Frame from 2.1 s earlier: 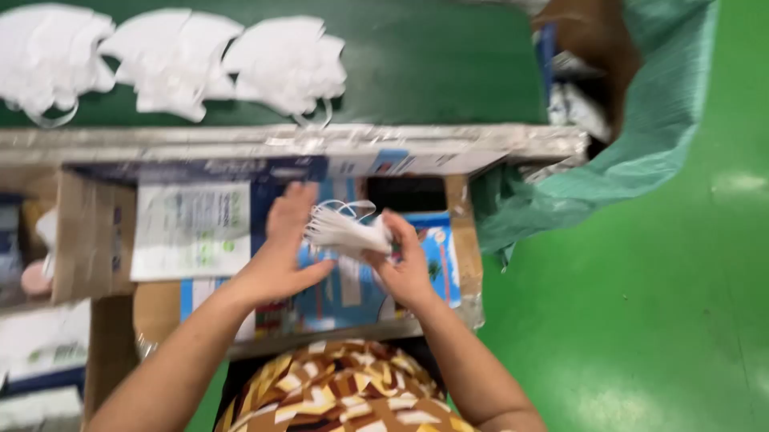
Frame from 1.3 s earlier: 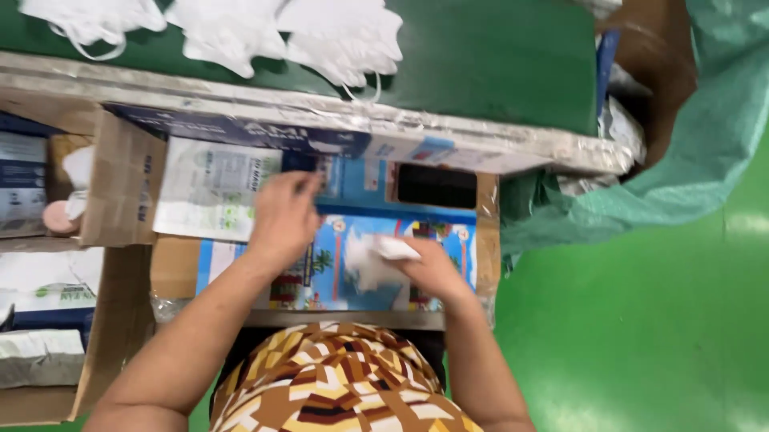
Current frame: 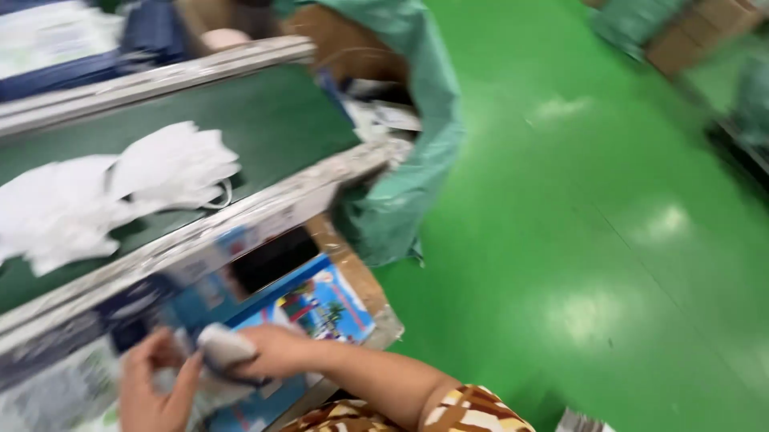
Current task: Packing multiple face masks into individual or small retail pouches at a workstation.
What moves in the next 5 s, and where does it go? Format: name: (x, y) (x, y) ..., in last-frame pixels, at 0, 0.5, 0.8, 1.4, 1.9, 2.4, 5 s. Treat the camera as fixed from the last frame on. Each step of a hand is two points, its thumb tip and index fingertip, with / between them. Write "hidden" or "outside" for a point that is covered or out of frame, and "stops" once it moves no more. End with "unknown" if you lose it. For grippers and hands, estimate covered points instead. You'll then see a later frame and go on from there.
stack of white face masks: (223, 352) (202, 365) hidden hidden hidden hidden hidden
white and navy mask pouch: (198, 384) (187, 357) (192, 356) (254, 341) (273, 257) hidden hidden
stack of white face masks: (175, 167) (175, 167) (175, 167) (175, 167) (175, 167) (180, 140) (242, 344)
left hand: (197, 359)/(168, 337) (186, 352)/(181, 340) (190, 351)/(187, 340) (232, 349)/(227, 341) (212, 306)/(186, 271) (249, 160)/(190, 117) (244, 360)/(231, 325)
right hand: (234, 376)/(229, 357) (235, 383)/(219, 373) (232, 386)/(214, 369) (257, 354)/(251, 347) (335, 274)/(325, 270) (288, 340)/(285, 334) (248, 367)/(237, 345)

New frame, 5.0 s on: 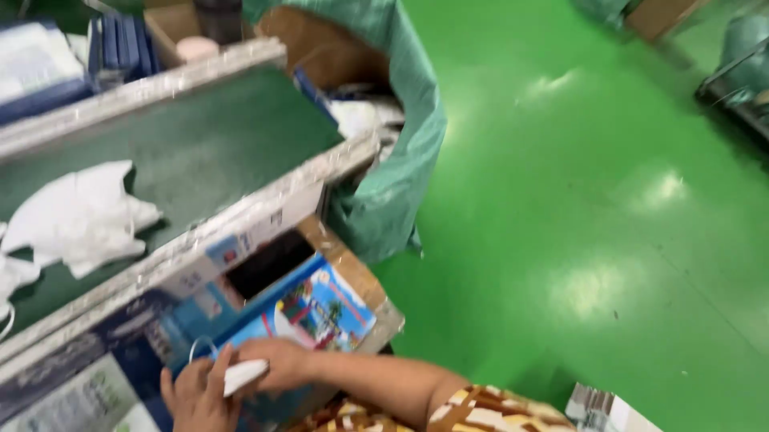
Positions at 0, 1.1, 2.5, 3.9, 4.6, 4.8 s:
stack of white face masks: (240, 376) (247, 342) (250, 357) hidden hidden hidden
white and navy mask pouch: (90, 402) (80, 400) (193, 399) (243, 385) (209, 364) (251, 273)
left hand: (240, 394)/(225, 360) (147, 410)/(125, 403) (233, 406)/(222, 415) (237, 381)/(230, 366) (233, 345)/(228, 339) (200, 264)/(183, 242)
right hand: (245, 401)/(233, 379) (265, 362)/(249, 342) (243, 378)/(254, 367) (250, 375)/(242, 360) (294, 343)/(299, 341) (323, 267)/(326, 276)

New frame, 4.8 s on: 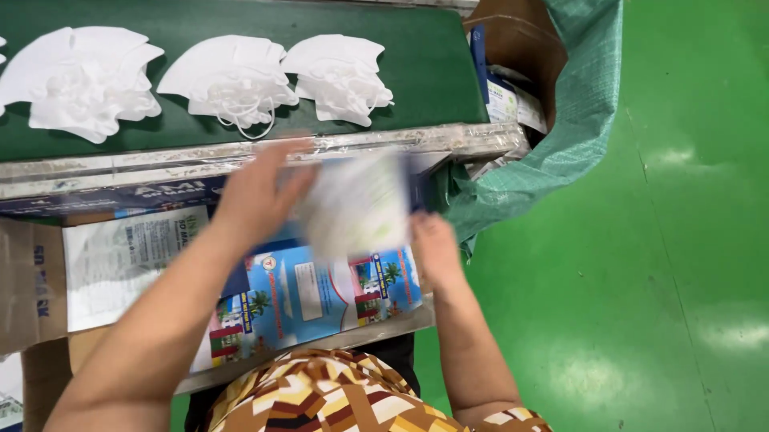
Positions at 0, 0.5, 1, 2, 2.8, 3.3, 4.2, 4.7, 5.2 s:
stack of white face masks: (339, 77) (341, 57) (315, 220) (307, 302) (260, 317) (297, 258) hidden hidden hidden
white and navy mask pouch: (142, 264) (142, 264) (142, 264) (142, 264) (167, 258) (235, 254) (274, 343) (273, 314) (272, 289)
left hand: (310, 172)/(304, 144) (346, 89)/(343, 69) (272, 251)/(247, 204) (227, 266)/(222, 238) (237, 259)/(233, 257) (280, 265)/(273, 263) (279, 290)/(273, 284) unknown
right hand: (402, 226)/(400, 236) (384, 248)/(374, 236) (337, 245)/(345, 220) (327, 296)/(312, 281) (296, 298)/(289, 272) (293, 279)/(293, 264) (297, 304)/(296, 261) (265, 284)/(257, 267) (310, 278)/(307, 268)

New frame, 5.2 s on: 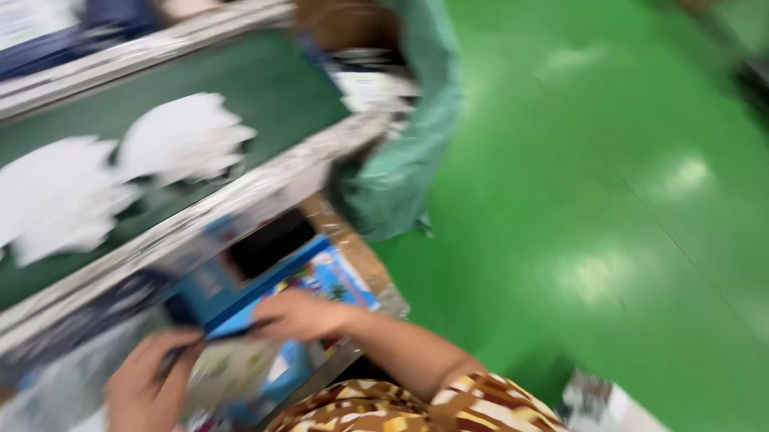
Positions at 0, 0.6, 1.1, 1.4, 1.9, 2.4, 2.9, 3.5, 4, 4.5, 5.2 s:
stack of white face masks: (186, 139) (197, 144) (239, 241) (245, 333) (257, 333) (271, 305) (259, 327) (235, 354) hidden hidden hidden
white and navy mask pouch: (84, 378) (84, 378) (84, 378) (84, 378) (84, 378) (128, 395) (131, 371) (230, 404) (238, 408) (230, 367) hidden
stack of white face masks: (60, 198) (60, 198) (60, 198) (60, 198) (60, 198) (60, 198) (60, 198) (60, 198) (60, 198) (60, 198) (199, 155)
left hand: (189, 356)/(187, 338) (248, 153)/(203, 124) (219, 272)/(208, 236) (228, 361)/(179, 311) (237, 355)/(228, 317) (220, 345)/(211, 339) (217, 359)/(206, 361) (195, 361)/(191, 357) (218, 366)/(210, 357) (211, 324)/(202, 310) (183, 179)/(179, 158)
right hand: (259, 337)/(255, 328) (289, 326)/(283, 319) (289, 249)/(279, 227) (264, 334)/(256, 289) (262, 348)/(251, 331) (288, 317)/(280, 302) (253, 330)/(248, 320) (256, 370)/(246, 360) (237, 370)/(224, 343) (290, 314)/(284, 309) (313, 264)/(304, 251)

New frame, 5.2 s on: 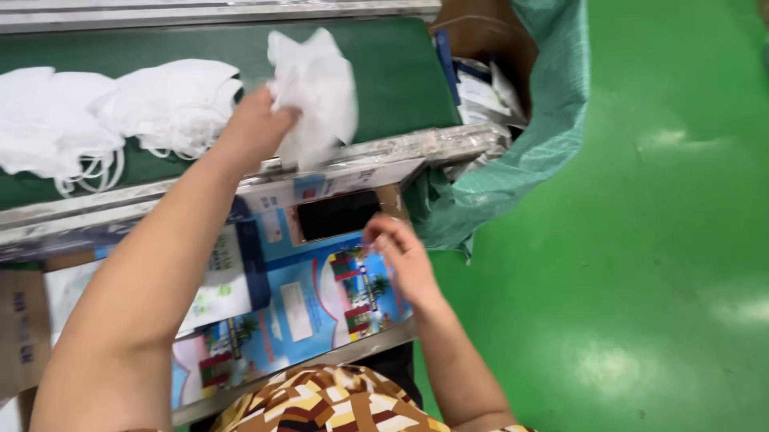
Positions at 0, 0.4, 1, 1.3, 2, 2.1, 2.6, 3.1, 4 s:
stack of white face masks: (312, 96) (291, 253) (298, 281) (459, 308) (291, 276) (293, 264) (285, 282) hidden hidden
white and navy mask pouch: (222, 276) (222, 276) (222, 276) (195, 277) (207, 260) (197, 272) (262, 322) (274, 332) (474, 90)
stack of white face masks: (174, 106) (174, 106) (174, 106) (174, 106) (174, 106) (174, 106) (174, 106) (174, 106) (293, 89)
left hand: (295, 113)/(297, 92) (244, 285)/(191, 231) (272, 300)/(281, 258) (255, 279)/(242, 254) (247, 288)/(236, 287) (258, 293)/(247, 292) (250, 275)/(248, 274) (272, 300)/(264, 296) (317, 115)/(282, 64)
right hand: (378, 237)/(372, 222) (304, 270)/(306, 239) (287, 300)/(282, 277) (325, 281)/(321, 268) (277, 277)/(282, 266) (277, 276)/(283, 267) (296, 308)/(286, 298) (291, 299)/(287, 285) (347, 254)/(340, 243)

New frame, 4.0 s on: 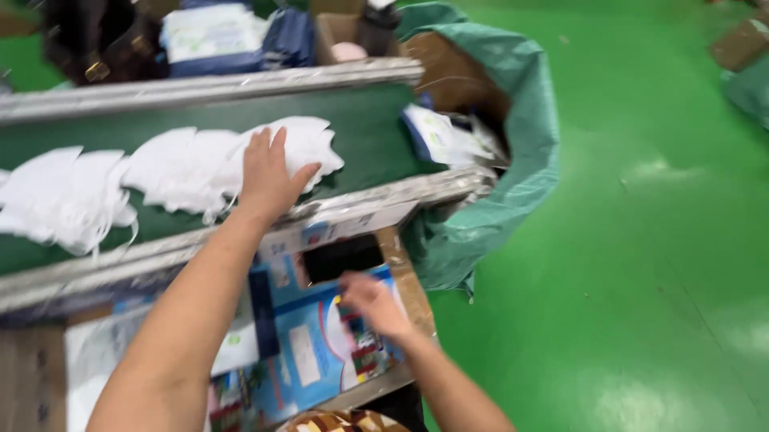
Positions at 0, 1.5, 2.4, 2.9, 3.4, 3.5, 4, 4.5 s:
stack of white face masks: (292, 151) (269, 291) (297, 335) (357, 338) (348, 305) (347, 306) (334, 308) (317, 317)
white and navy mask pouch: (234, 326) (234, 326) (234, 326) (234, 326) (218, 326) (220, 325) (222, 322) (263, 296)
right hand: (351, 293)/(344, 284) (288, 328)/(284, 305) (303, 355)/(298, 329) (356, 314)/(348, 301) (367, 321)/(353, 293) (362, 320)/(349, 294) (348, 324)/(339, 296) (326, 323)/(330, 302)

